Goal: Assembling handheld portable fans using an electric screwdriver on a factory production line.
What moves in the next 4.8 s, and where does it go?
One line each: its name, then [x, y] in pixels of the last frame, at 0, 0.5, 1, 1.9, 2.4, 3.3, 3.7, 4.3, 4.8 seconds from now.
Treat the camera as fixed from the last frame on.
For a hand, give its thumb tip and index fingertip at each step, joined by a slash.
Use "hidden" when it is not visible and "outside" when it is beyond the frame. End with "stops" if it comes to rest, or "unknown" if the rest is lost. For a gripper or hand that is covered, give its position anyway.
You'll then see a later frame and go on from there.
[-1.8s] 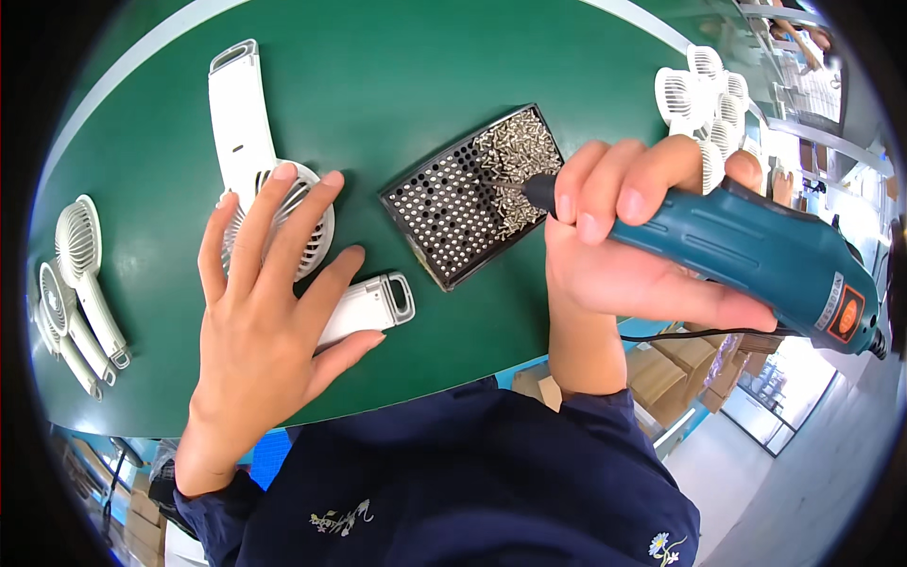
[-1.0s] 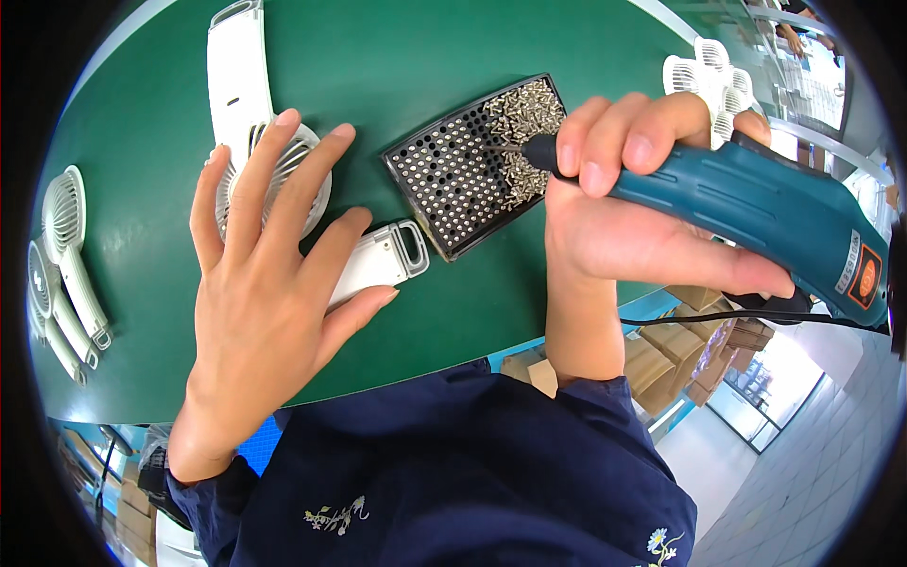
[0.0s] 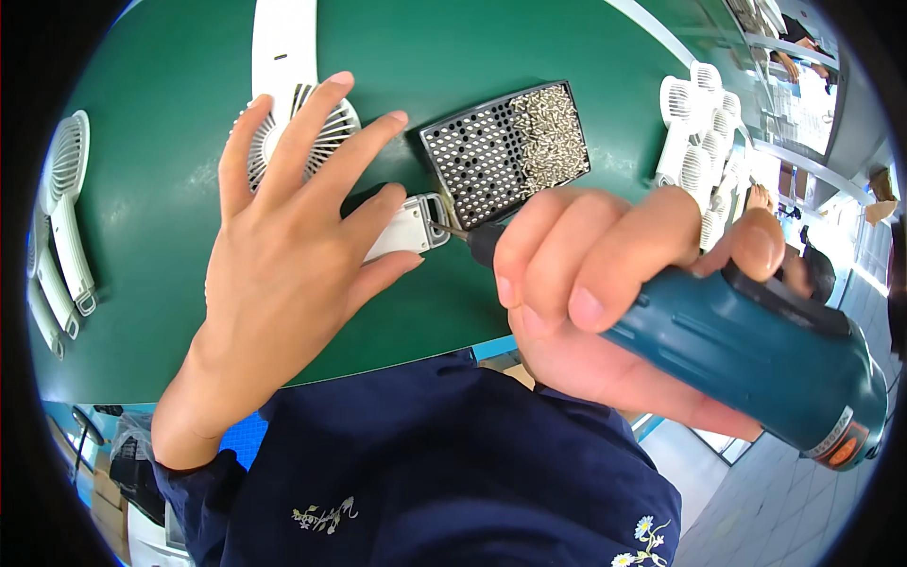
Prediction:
teal electric screwdriver: [687, 326] [674, 299] [741, 259] [734, 218] [652, 379] [646, 443] [683, 389] [650, 379] [652, 348]
right hand: [738, 444]/[785, 247] [723, 425]/[727, 180] [782, 374]/[827, 186] [759, 333]/[766, 135] [702, 483]/[751, 321] [691, 531]/[764, 437] [736, 467]/[779, 346] [682, 471]/[730, 331] [679, 441]/[708, 281]

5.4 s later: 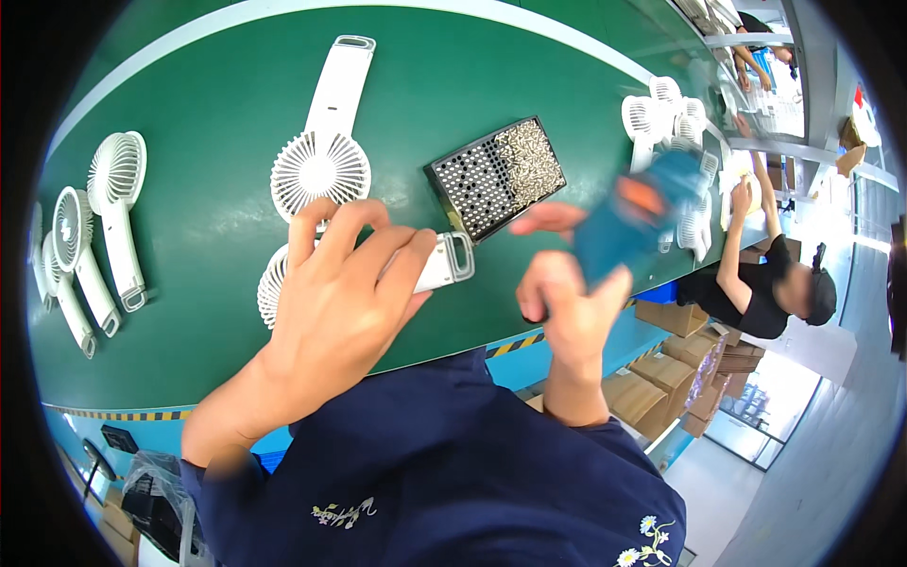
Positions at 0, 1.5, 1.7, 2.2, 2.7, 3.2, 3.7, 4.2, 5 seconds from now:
teal electric screwdriver: [621, 230] [562, 456] [555, 449] [508, 430] [551, 432] [519, 273] [498, 277] [519, 304] [630, 412]
white handheld fan: [361, 274] [357, 363] [373, 357] [380, 356] [391, 351] [371, 326] [357, 311] [346, 348] [355, 328]
left hand: [407, 293]/[425, 239] [416, 374]/[415, 358] [424, 397]/[431, 355] [411, 388]/[425, 347] [394, 371]/[413, 328] [408, 348]/[432, 278] [398, 342]/[424, 299] [373, 338]/[373, 340] [360, 321]/[363, 326]
right hand: [547, 273]/[540, 223] [456, 397]/[492, 388] [461, 388]/[492, 383] [442, 383]/[463, 352] [456, 375]/[481, 351] [457, 331]/[461, 301] [455, 334]/[455, 303] [453, 353]/[452, 314] [685, 492]/[658, 379]

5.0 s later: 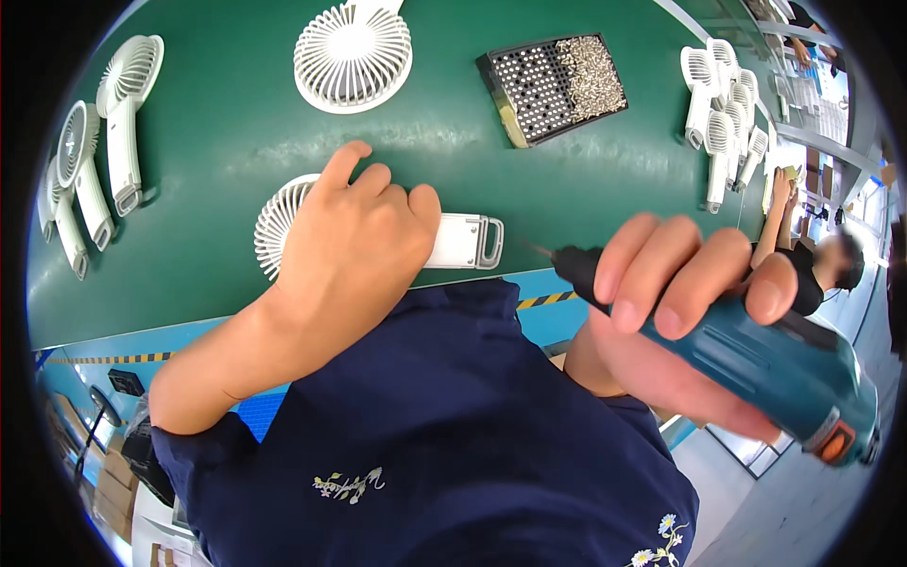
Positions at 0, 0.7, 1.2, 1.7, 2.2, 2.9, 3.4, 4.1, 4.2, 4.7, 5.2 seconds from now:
teal electric screwdriver: [723, 347] [674, 331] [653, 379] [716, 349] [563, 211] [569, 229] [561, 244] [555, 258] [540, 264] [547, 251] [630, 237]
white handheld fan: [380, 235] [385, 237] [383, 240] [383, 241] [385, 247] [382, 252] [393, 258] [396, 271] [399, 278] [405, 268] [388, 247]
left hand: [386, 229]/[390, 233] [395, 227]/[397, 234] [396, 229]/[398, 234] [388, 231]/[392, 236] [382, 247]/[396, 236] [397, 244]/[400, 244] [390, 254]/[399, 256] [415, 267]/[418, 267] [403, 262]/[410, 262] [426, 265]/[430, 269] [401, 241]/[406, 245]
right hand: [757, 463]/[777, 291] [758, 412]/[722, 325] [702, 403]/[696, 351] [765, 451]/[730, 250] [496, 250]/[503, 246] [489, 274]/[496, 271] [496, 293]/[501, 284] [498, 306]/[496, 277] [504, 303]/[502, 280] [500, 302]/[502, 289] [655, 259]/[577, 220]

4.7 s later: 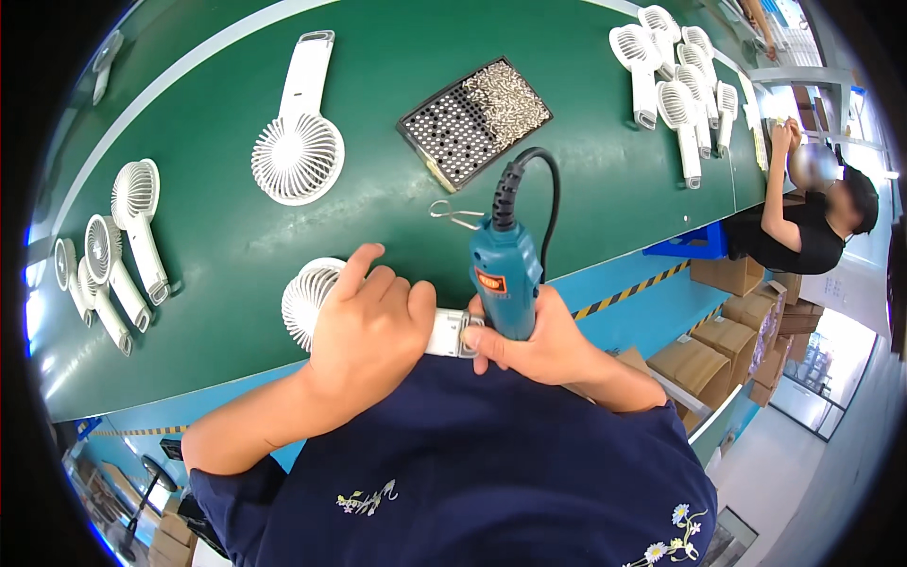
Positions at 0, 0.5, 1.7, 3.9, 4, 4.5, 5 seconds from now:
teal electric screwdriver: [506, 281] [571, 250] [552, 376] [581, 332] [576, 333] [586, 322] [521, 266]
white handheld fan: [383, 320] [361, 307] [355, 312] [356, 313] [356, 314] [354, 310] [347, 327]
left hand: [403, 315]/[403, 317] [381, 297]/[385, 300] [391, 295]/[391, 300] [398, 294]/[395, 297] [398, 293]/[395, 297] [398, 289]/[394, 294] [385, 302]/[385, 309]
right hand: [468, 336]/[473, 323] [592, 266]/[525, 245] [606, 367]/[557, 355] [738, 421]/[537, 293] [735, 416]/[525, 294] [739, 419]/[549, 270] [458, 314]/[471, 300]

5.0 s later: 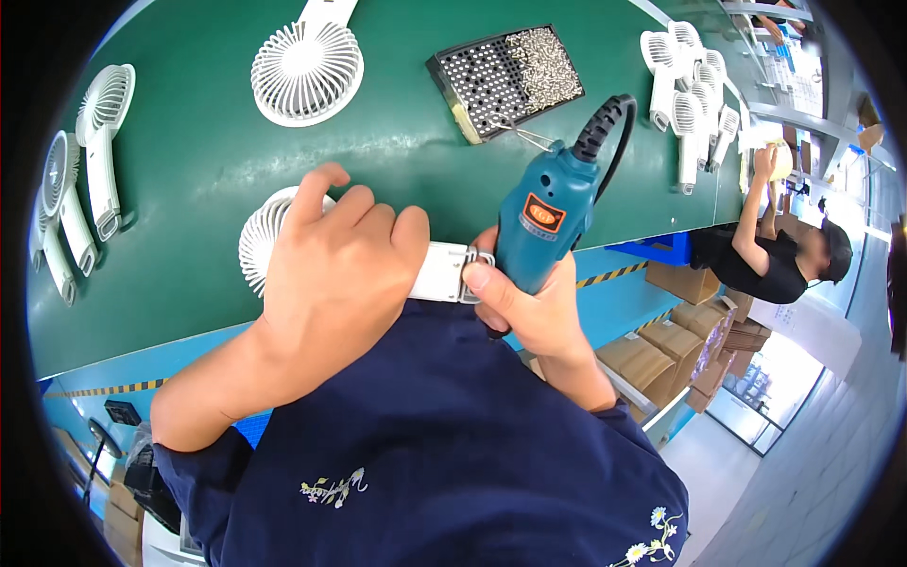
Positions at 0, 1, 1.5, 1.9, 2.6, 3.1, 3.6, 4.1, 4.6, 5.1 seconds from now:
teal electric screwdriver: [541, 227] [709, 236] [684, 245] [626, 240] [643, 221] [635, 216] [625, 210] [624, 213] [627, 215] [732, 136]
white handheld fan: [366, 259] [732, 183] [737, 168] [737, 168] hidden hidden hidden hidden hidden hidden
white handheld fan: [317, 35] [317, 35] [317, 35] [317, 35] [317, 35] [317, 35] [317, 35] [317, 35] [351, 22] [351, 15]
white handheld fan: hidden hidden hidden hidden hidden hidden hidden outside [296, 78] [348, 60]
white handheld fan: hidden hidden hidden hidden hidden hidden hidden hidden [199, 118] [228, 136]
left hand: [380, 246]/[382, 252] [435, 193]/[473, 125] [610, 135]/[642, 72] unknown
right hand: [466, 268]/[477, 255] [717, 217]/[711, 215] [711, 211]/[699, 208] [635, 235]/[611, 216] [636, 220]/[612, 206] [632, 204]/[605, 205] [633, 199]/[608, 194] [637, 199]/[612, 188] [651, 211]/[622, 183] [760, 221]/[745, 76]

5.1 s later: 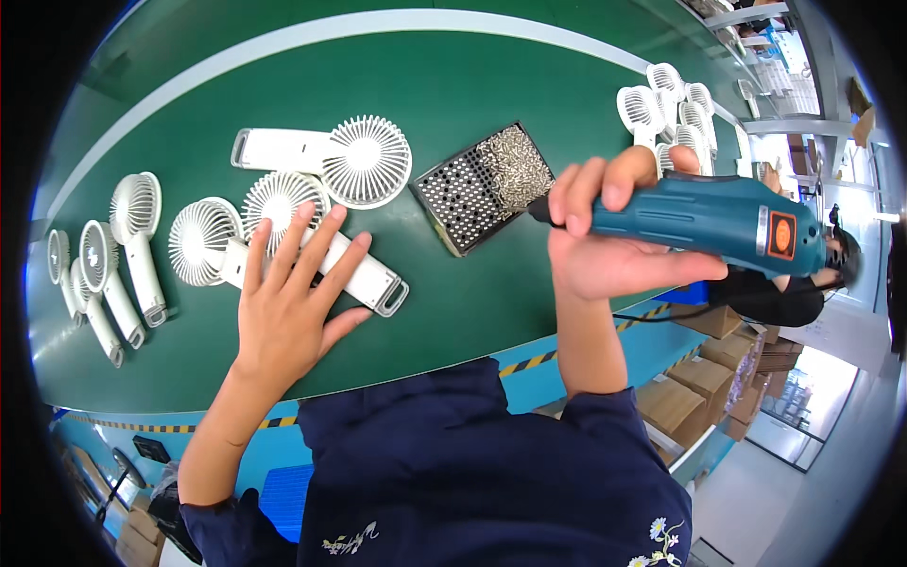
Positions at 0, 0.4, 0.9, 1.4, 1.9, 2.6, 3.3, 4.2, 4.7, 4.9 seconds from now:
teal electric screwdriver: [687, 220] [663, 191] [642, 192] [581, 291] [575, 261] [615, 229] [612, 210] [540, 316] [592, 257] [588, 257]
white handheld fan: [320, 241] [341, 217] [334, 220] [326, 223] [318, 226] [330, 220] [330, 218] [308, 243] stops
left hand: [362, 318]/[358, 237] [392, 304]/[370, 228] unknown
right hand: [723, 299]/[698, 149] [716, 273]/[658, 106] [716, 272]/[635, 106] [687, 433]/[609, 162] [681, 374]/[580, 158] [710, 311]/[616, 125] [698, 304]/[597, 115] [635, 422]/[534, 203] [698, 346]/[580, 129] [694, 349]/[572, 130]

